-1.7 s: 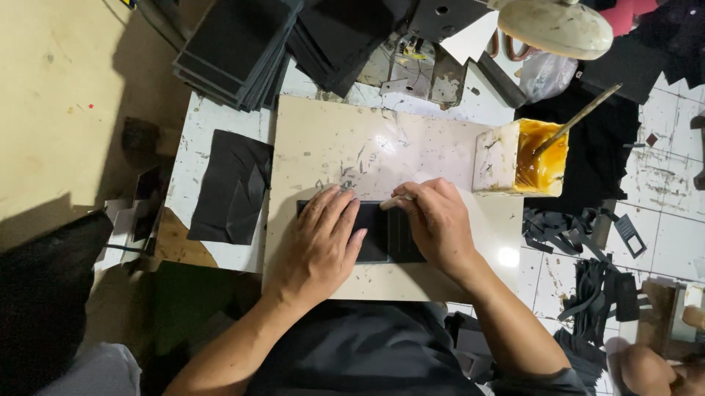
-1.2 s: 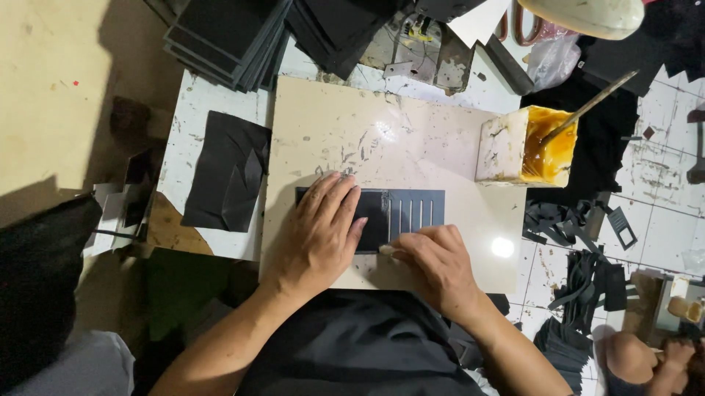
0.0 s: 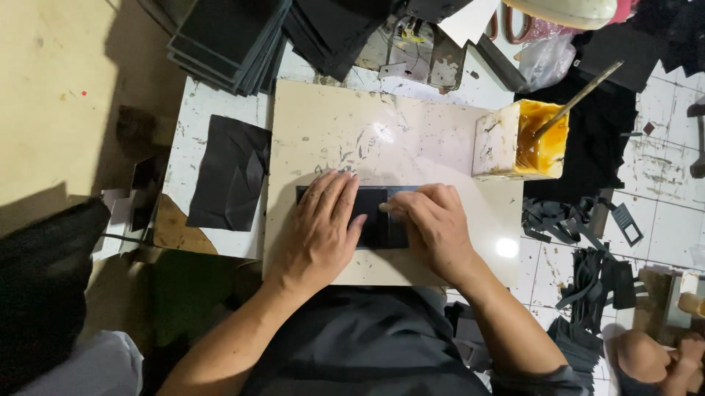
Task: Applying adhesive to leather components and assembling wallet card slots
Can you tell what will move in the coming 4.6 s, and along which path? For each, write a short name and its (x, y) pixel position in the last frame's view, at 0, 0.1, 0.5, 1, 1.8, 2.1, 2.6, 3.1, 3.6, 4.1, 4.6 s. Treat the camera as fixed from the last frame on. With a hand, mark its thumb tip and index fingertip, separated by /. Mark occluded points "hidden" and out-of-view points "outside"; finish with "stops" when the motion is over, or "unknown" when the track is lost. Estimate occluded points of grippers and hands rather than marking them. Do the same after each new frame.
dark leather panel with card slots: (372, 217) (372, 217) (368, 215) (367, 208) (377, 200) stops
white glue applicator stick: (391, 207) (391, 227) (498, 199) (541, 149) (434, 195) (413, 185) (411, 234) (539, 133) (546, 148) (383, 190) (362, 190)
left hand: (366, 213)/(358, 177) (365, 214)/(356, 178) (361, 215)/(355, 183) (352, 219)/(337, 183) (351, 145)/(345, 101) (346, 145)/(344, 99) (343, 146)/(344, 103) (343, 145)/(348, 102) stops
right hand: (398, 204)/(387, 203) (400, 225)/(388, 224) (513, 200)/(518, 191) (548, 144)/(546, 134) (437, 189)/(434, 180) (420, 179)/(415, 173) (415, 231)/(410, 224) (547, 128)/(544, 124) (557, 140)/(556, 130) (389, 188)/(383, 183) (362, 186)/(359, 184)

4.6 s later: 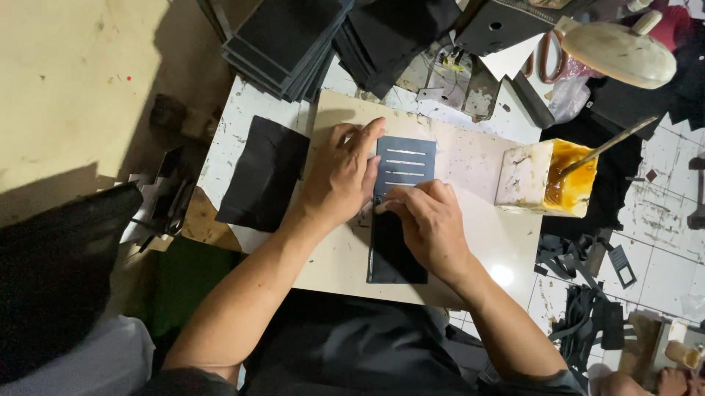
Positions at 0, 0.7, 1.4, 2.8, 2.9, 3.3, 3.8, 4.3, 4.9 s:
white glue applicator stick: (389, 206) (474, 183) (469, 138) hidden hidden hidden hidden hidden hidden
black lining sheet: hidden hidden hidden (420, 96) (409, 99) (410, 98) (412, 97) (458, 48) (531, 158)
stack of black lining sheets: (391, 42) (391, 42) (391, 42) (391, 42) (391, 42) (391, 42) (391, 42) (408, 38) (408, 41)
left hand: (377, 159)/(388, 119) (378, 161)/(391, 123) (383, 167)/(397, 135) (411, 129)/(397, 99) (386, 100)/(363, 96) (393, 112)/(373, 88) (396, 100)/(372, 70) (400, 37)/(390, 2) (398, 49)/(383, 20)
right hand: (389, 202)/(387, 200) (483, 197)/(477, 193) (446, 174)/(456, 149) (416, 102)/(413, 111) (419, 103)/(418, 114) (430, 109)/(438, 104) (424, 99)/(427, 102) (477, 88)/(470, 82) (587, 204)/(590, 196)

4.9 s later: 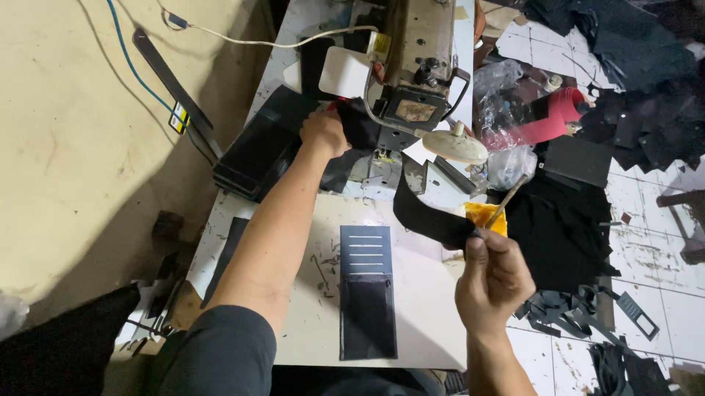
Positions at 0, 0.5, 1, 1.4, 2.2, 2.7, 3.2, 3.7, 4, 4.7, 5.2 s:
black lining sheet: (424, 215) (410, 241) (407, 256) (408, 267) (371, 344) (378, 336) (373, 335) (375, 337) (380, 343) (371, 329) (373, 334)
stack of black lining sheets: (350, 137) (347, 150) (240, 259) (230, 282) (222, 279) (220, 266) stops
left hand: (345, 144)/(330, 126) (348, 149)/(332, 125) (238, 269)/(221, 237) (228, 268)/(193, 239) (368, 353)/(370, 330) (260, 258)/(232, 224) (360, 318)/(366, 314) (371, 324)/(372, 318) (333, 311)/(373, 346) (379, 355)/(347, 279) (352, 313)/(350, 316)
right hand: (472, 242)/(474, 235) (445, 260)/(445, 251) (438, 273)/(438, 266) (443, 291)/(444, 282) (389, 343)/(401, 291) (389, 326)/(399, 283) (386, 327)/(399, 278) (387, 323)/(402, 267) (402, 377)/(411, 364) (396, 324)/(416, 296) (392, 313)/(405, 297)

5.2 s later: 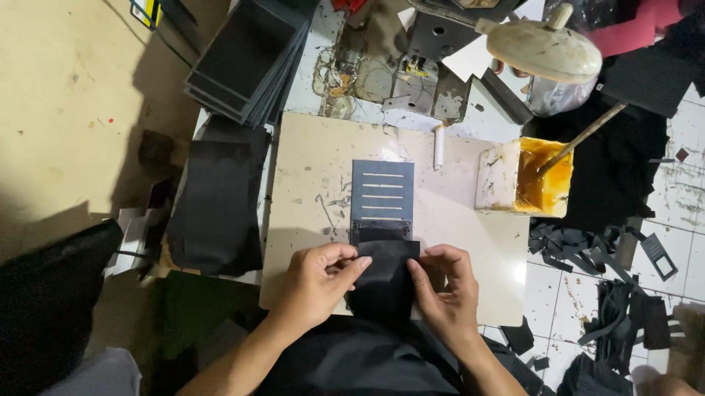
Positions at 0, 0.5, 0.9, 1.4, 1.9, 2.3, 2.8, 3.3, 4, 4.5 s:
black lining sheet: (386, 283) (382, 271) (382, 273) (381, 273) (386, 272) (386, 274) (386, 274) (386, 274) (338, 263) (328, 235)
left hand: (368, 266)/(364, 267) (361, 243)/(346, 256) (362, 241)/(347, 252) (361, 241)/(345, 254) (379, 272)/(368, 238) (377, 272)/(367, 241) (385, 273)/(377, 239) (336, 239)/(320, 200) (391, 228)/(410, 207) (387, 299)/(383, 278)
right hand: (411, 267)/(428, 252) (403, 248)/(403, 231) (401, 245)/(402, 227) (402, 244)/(401, 225) (404, 249)/(402, 228) (383, 222)/(420, 175) (398, 223)/(427, 179) (343, 173)/(350, 133) (484, 205)/(500, 142) (379, 250)/(399, 166)

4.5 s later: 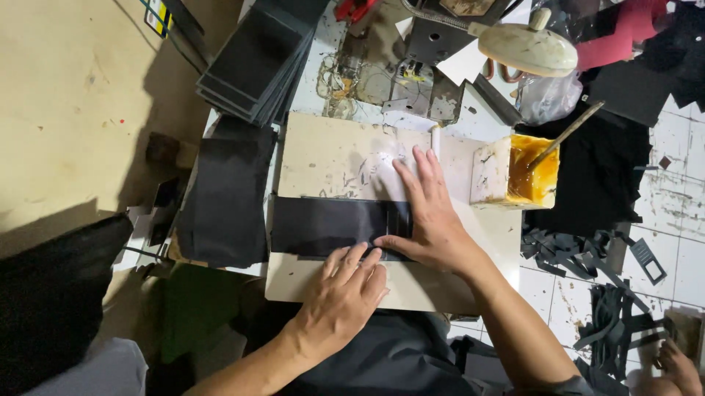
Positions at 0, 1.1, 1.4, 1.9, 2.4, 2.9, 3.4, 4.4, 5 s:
white glue applicator stick: (435, 142) (435, 142) (434, 138) (536, 182) (517, 179) (533, 192) (415, 211) (400, 251) (402, 214)
left hand: (384, 288)/(381, 267) (349, 273)/(308, 211) (371, 276)/(344, 212) (381, 290)/(370, 241) (380, 292)/(368, 242) (381, 289)/(370, 241) (383, 282)/(370, 235) stops
right hand: (377, 242)/(395, 162) (406, 230)/(413, 190) (417, 164)/(425, 149) (546, 186)/(554, 170) (525, 180)/(530, 164) (550, 187)/(546, 177) (421, 216)/(422, 197) (409, 257)/(402, 239) (401, 217)/(398, 204)

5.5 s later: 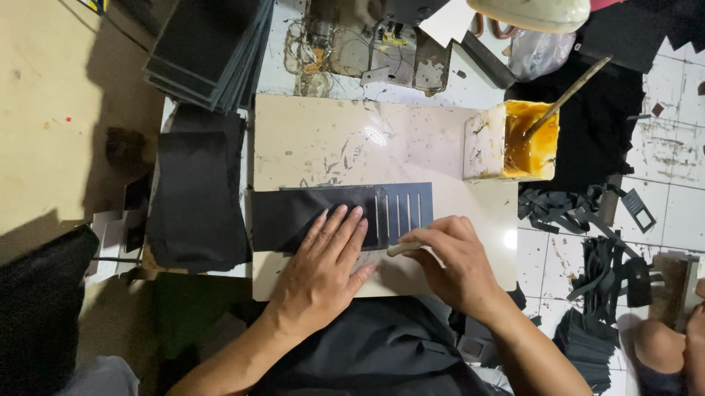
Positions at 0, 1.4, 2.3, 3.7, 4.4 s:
white glue applicator stick: (405, 247) (526, 152) (406, 194) (384, 225) (352, 218)
black lining sheet: (311, 218) (367, 263) (363, 259) stops
left hand: (373, 268)/(362, 221) (346, 244)/(332, 223) (332, 182)/(331, 142) stops
right hand: (412, 254)/(401, 240) (532, 151)/(535, 135) (410, 193)/(408, 178) (390, 226)/(389, 218) (358, 218)/(355, 209)

